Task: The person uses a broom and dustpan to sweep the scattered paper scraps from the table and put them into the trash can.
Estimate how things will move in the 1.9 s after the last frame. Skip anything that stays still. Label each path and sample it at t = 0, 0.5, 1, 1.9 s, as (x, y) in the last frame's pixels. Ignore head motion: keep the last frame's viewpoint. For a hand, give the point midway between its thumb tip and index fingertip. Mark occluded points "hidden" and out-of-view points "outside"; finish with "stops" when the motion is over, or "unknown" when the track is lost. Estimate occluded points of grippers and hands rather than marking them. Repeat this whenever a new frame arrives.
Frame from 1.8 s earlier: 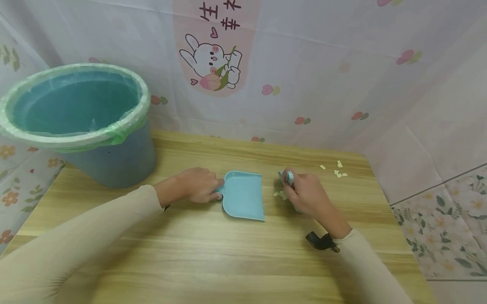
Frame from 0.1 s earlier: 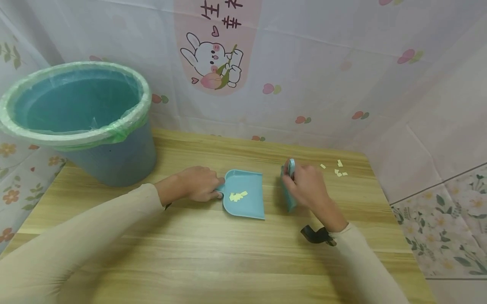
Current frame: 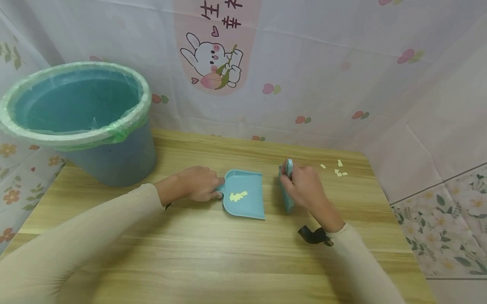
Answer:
light blue dustpan: (243, 194) (244, 194) (245, 185) (236, 149)
bunch of pale yellow paper scraps: (238, 197) (238, 197) (239, 187) (229, 155)
left hand: (220, 193) (221, 192) (220, 183) (198, 148)

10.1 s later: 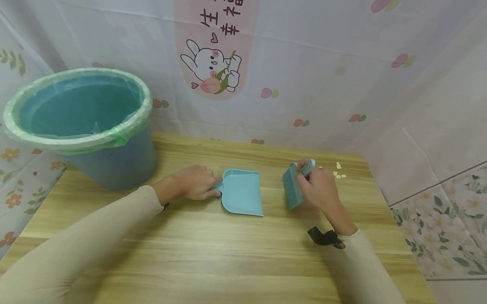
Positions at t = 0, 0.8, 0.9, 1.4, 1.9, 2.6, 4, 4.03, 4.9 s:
small blue hand brush: (294, 184) (351, 161) (349, 159) (328, 165) (310, 179) (323, 181) (290, 182) (292, 182) (290, 187)
bunch of pale yellow paper scraps: (338, 171) (338, 171) (338, 171) (328, 173) (315, 187) (303, 196) (288, 198) (288, 197) (283, 194)
right hand: (304, 172) (355, 159) (352, 158) (334, 166) (319, 185) (326, 183) (295, 182) (297, 182) (292, 178)

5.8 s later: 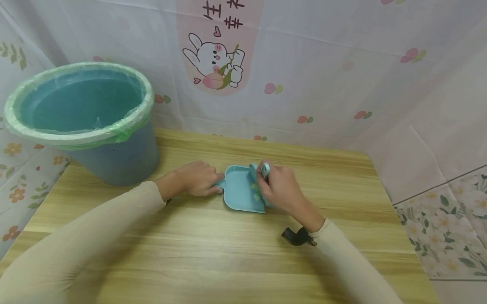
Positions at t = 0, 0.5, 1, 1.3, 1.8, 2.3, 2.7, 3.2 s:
light blue dustpan: (243, 189) (243, 189) (243, 190) (243, 189) (243, 188) (246, 181) (253, 167) (251, 147)
small blue hand brush: (259, 182) (259, 176) (285, 178) (288, 182) stops
bunch of pale yellow paper scraps: (255, 191) (240, 191) (240, 191) (240, 191) (240, 190) (243, 183) (250, 171) (247, 152)
left hand: (220, 187) (220, 187) (220, 187) (221, 188) (221, 186) (223, 180) (226, 166) (219, 145)
right hand: (261, 174) (268, 166) (295, 166) (296, 171) (293, 170) stops

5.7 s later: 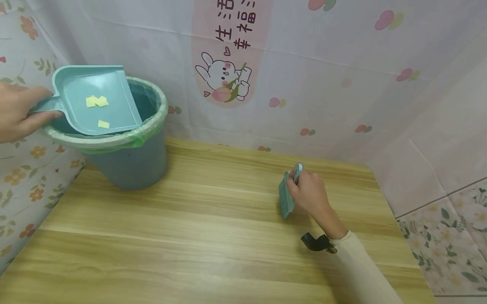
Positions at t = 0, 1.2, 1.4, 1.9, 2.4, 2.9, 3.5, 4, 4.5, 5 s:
light blue dustpan: hidden (99, 91) (98, 90) (122, 97) (177, 115) (227, 140) (247, 164) (253, 173) (251, 184) (250, 190)

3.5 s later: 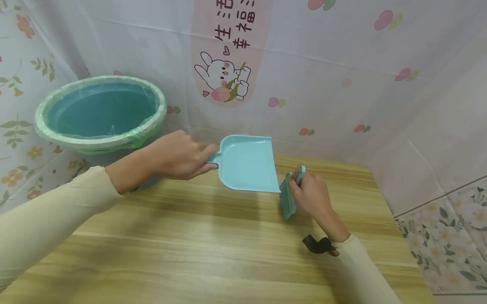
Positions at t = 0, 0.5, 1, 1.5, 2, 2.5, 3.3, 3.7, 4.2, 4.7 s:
light blue dustpan: (247, 164) (252, 173) (251, 183) (250, 190) stops
small blue hand brush: (289, 194) (290, 194) (290, 194) (289, 194) (289, 194) (289, 194) (290, 195) (285, 192) (260, 185) (252, 189)
left hand: (211, 163) (224, 171) (226, 182) (228, 187) (227, 188) stops
right hand: (297, 180) (298, 181) (298, 181) (297, 181) (297, 181) (298, 181) (298, 182) (292, 181) (270, 193) (255, 201)

